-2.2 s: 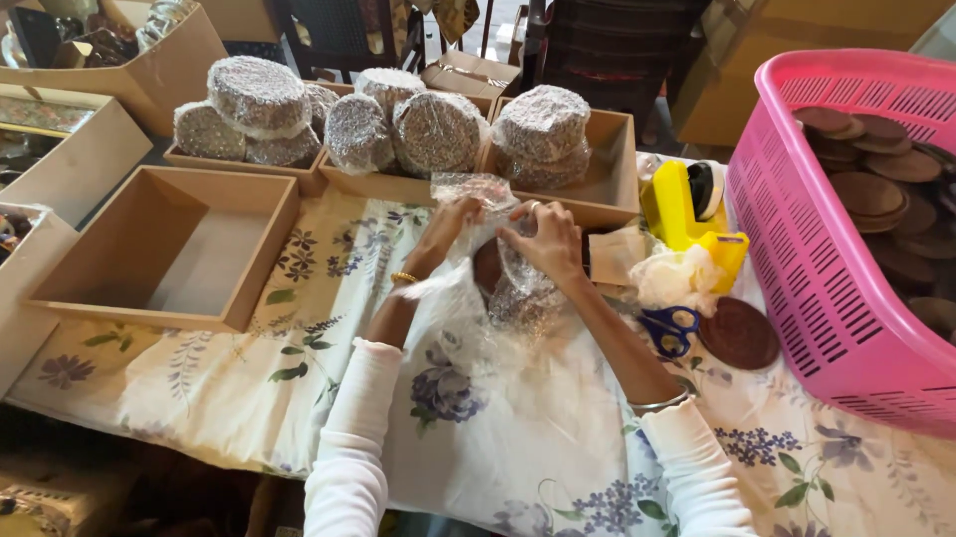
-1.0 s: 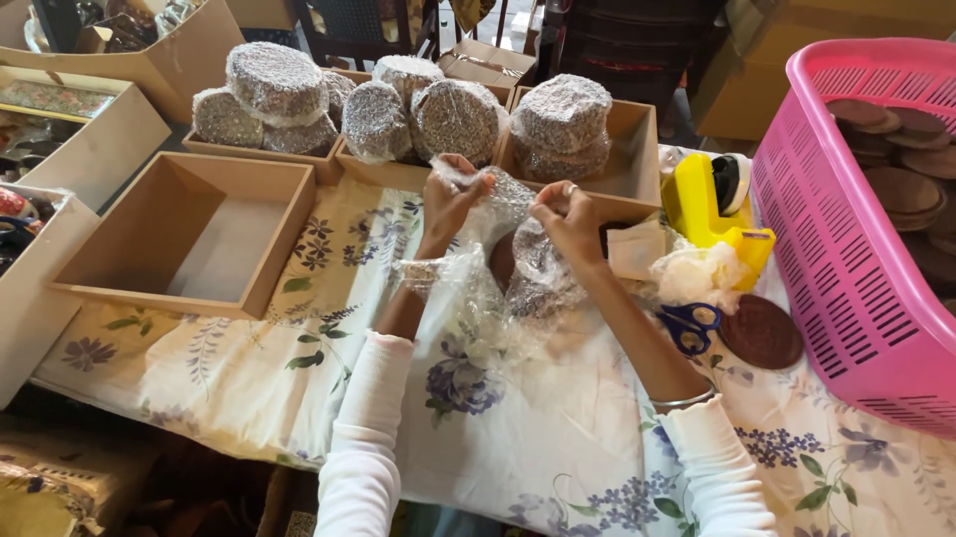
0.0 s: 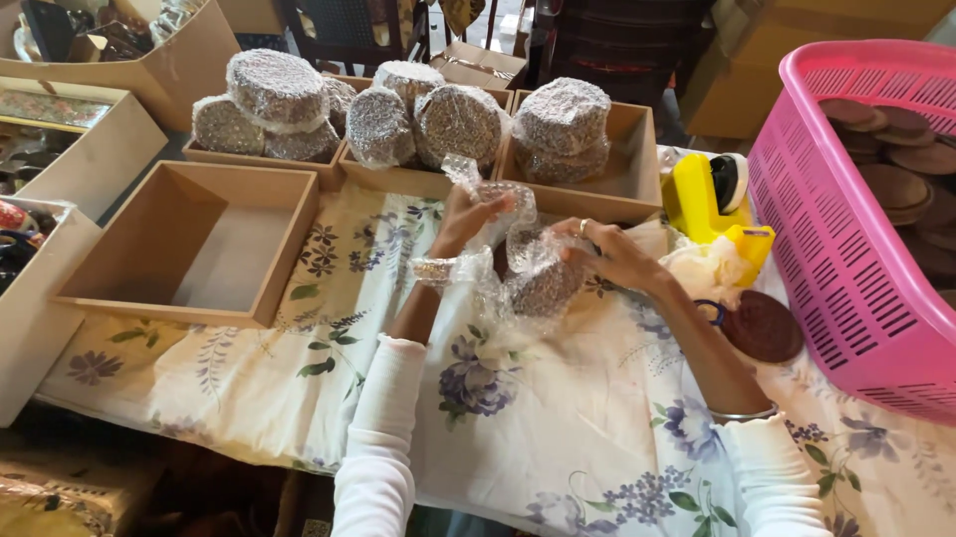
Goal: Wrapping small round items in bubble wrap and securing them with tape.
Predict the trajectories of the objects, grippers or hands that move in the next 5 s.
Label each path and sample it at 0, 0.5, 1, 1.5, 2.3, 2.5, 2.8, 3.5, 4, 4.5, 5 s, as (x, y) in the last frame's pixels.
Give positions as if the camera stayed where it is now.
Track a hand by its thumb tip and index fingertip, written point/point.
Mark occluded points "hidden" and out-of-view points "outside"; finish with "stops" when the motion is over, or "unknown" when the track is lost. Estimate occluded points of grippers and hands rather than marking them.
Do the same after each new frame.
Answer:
brown discs in bubble wrap: (524, 268) (522, 271) (520, 270) (516, 265) (502, 260) (501, 271) (504, 280) (511, 269) (515, 282) stops
left hand: (509, 198)/(504, 201) (536, 227)/(534, 201) (528, 228)/(523, 220) (492, 195)/(503, 191) (543, 266)/(545, 259) (547, 300)/(556, 247) (558, 309)/(564, 270) (539, 304)/(547, 294) (448, 291)/(494, 270) (497, 298)/(525, 287) (546, 289)/(535, 264)
right hand: (558, 259)/(549, 237) (535, 248)/(574, 208) (544, 245)/(556, 220) (542, 241)/(542, 228) (557, 232)/(564, 216) (559, 241)/(556, 225) (556, 243)/(556, 235) (554, 297)/(541, 242) (554, 299)/(545, 242) (549, 300)/(540, 245) (565, 320)/(550, 251)

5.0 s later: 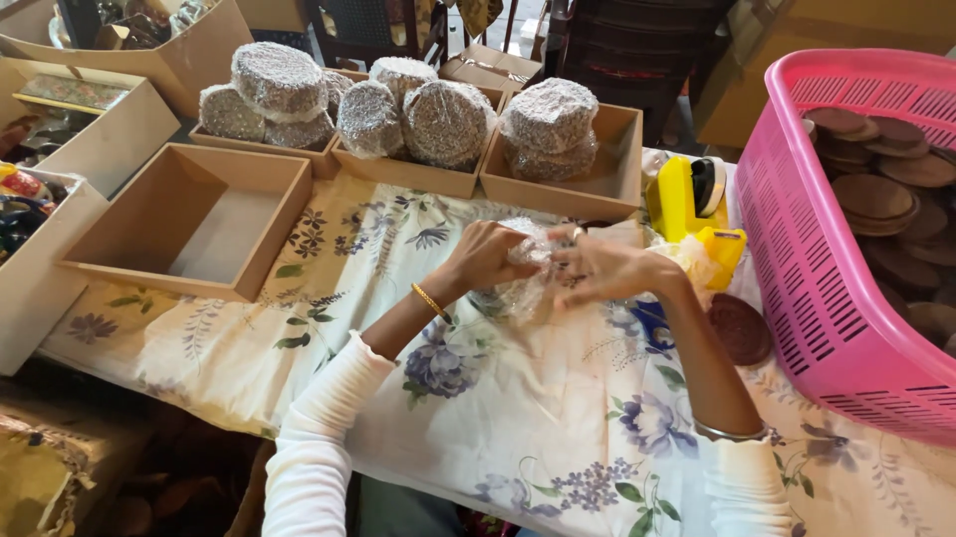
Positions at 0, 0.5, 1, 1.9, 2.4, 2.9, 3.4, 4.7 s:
left hand: (544, 274)/(536, 251) (538, 256)/(507, 257) (539, 248)/(499, 255) (524, 243)/(495, 254) (508, 238)/(504, 236) (518, 227)/(495, 236) (519, 227)/(504, 248) (521, 277)/(486, 263)
right hand: (558, 302)/(549, 238) (545, 288)/(559, 256) (523, 293)/(555, 288) (543, 268)/(520, 215) (527, 253)/(527, 239) (525, 299)/(531, 253) (538, 270)/(545, 256) (531, 279)/(555, 278)

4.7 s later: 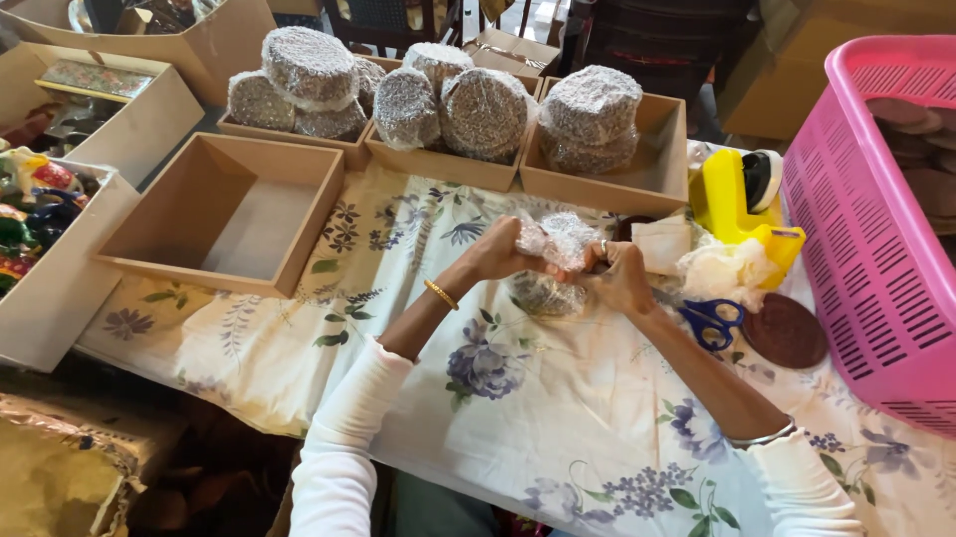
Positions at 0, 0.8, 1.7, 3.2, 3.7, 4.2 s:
left hand: (551, 273)/(514, 259) (563, 263)/(518, 255) (563, 263)/(553, 250) (560, 259)/(547, 248) (549, 261)/(554, 246) (555, 266)/(540, 253)
right hand: (561, 276)/(587, 275) (573, 263)/(586, 265) (560, 253)/(556, 244) (554, 247)/(558, 244) (541, 253)/(541, 240) (542, 240)/(554, 226)

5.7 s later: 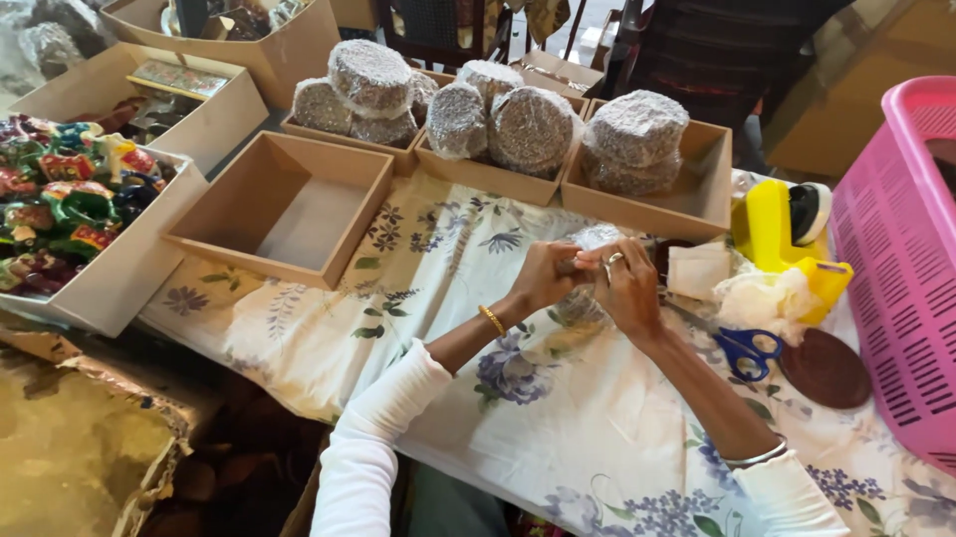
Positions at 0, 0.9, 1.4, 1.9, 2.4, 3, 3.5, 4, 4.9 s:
left hand: (592, 275)/(583, 265) (585, 247)/(584, 233) (584, 245)/(585, 243) (592, 245)/(591, 235) (589, 246)/(583, 238) (572, 250)/(573, 220) (571, 255)/(567, 249) (570, 256)/(570, 255) (578, 276)/(571, 259)
right hand: (590, 259)/(588, 258) (595, 243)/(604, 247) (597, 240)/(613, 255) (602, 239)/(614, 250) (596, 245)/(601, 245) (613, 240)/(615, 235) (577, 254)/(583, 247) (583, 253)/(590, 247) (584, 271)/(597, 266)

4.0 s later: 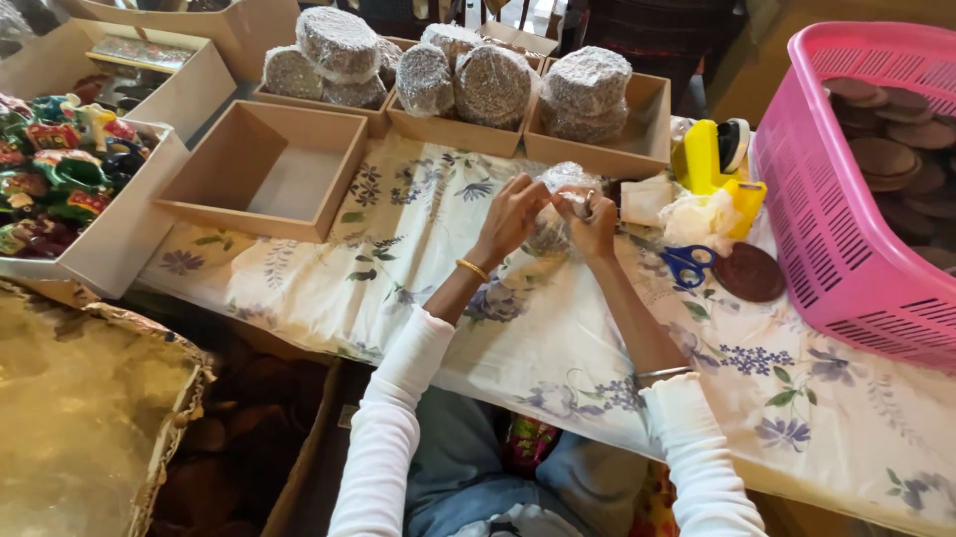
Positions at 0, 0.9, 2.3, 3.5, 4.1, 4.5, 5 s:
brown discs in bubble wrap: (557, 209) (559, 213) (564, 212) (549, 225) stops
left hand: (544, 198)/(544, 197) (552, 219)/(545, 204) (548, 221)/(547, 204) (559, 202)/(543, 192) (522, 223)/(528, 199) (547, 201)/(546, 190) (559, 205)/(557, 191)
right hand: (556, 198)/(562, 193) (558, 215)/(569, 209) (572, 220)/(574, 207) (552, 212)/(576, 196) (561, 210)/(580, 211) (564, 207)/(582, 195) (571, 198)/(594, 192)

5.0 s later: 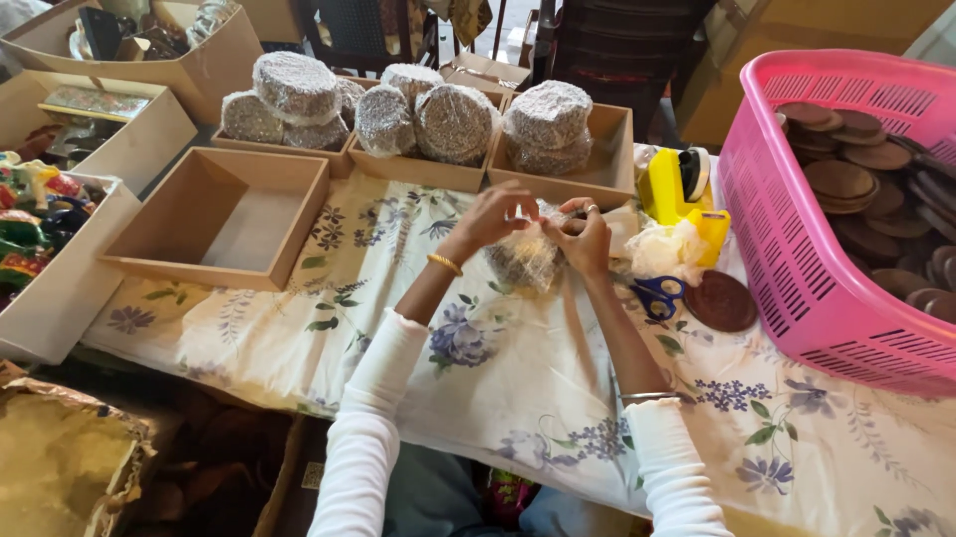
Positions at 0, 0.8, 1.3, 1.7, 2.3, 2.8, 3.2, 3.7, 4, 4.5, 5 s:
brown discs in bubble wrap: (526, 249) (536, 252) (541, 248) (544, 249) (548, 246) (548, 247) (547, 245) stops
strip of clear tape: hidden hidden hidden (713, 197) (721, 183) (715, 219) (725, 222) (721, 245) (670, 216) (573, 238) (586, 240)
left hand: (531, 227)/(529, 213) (546, 249)/(546, 225) (546, 246)/(548, 227) (547, 244)/(550, 224) (550, 243)/(554, 222) (548, 242)/(553, 221) (548, 239)/(552, 219) (554, 250)/(549, 216) (563, 252)/(553, 218) stops
right hand: (542, 219)/(564, 213) (556, 227)/(567, 217) (683, 166)/(686, 162) (724, 190)/(729, 208) (732, 178)/(729, 187) (723, 228)/(720, 234) (730, 232)/(724, 238) (732, 238)/(727, 243) (676, 213)/(668, 213) (563, 245)/(586, 248) (588, 238)/(591, 233)

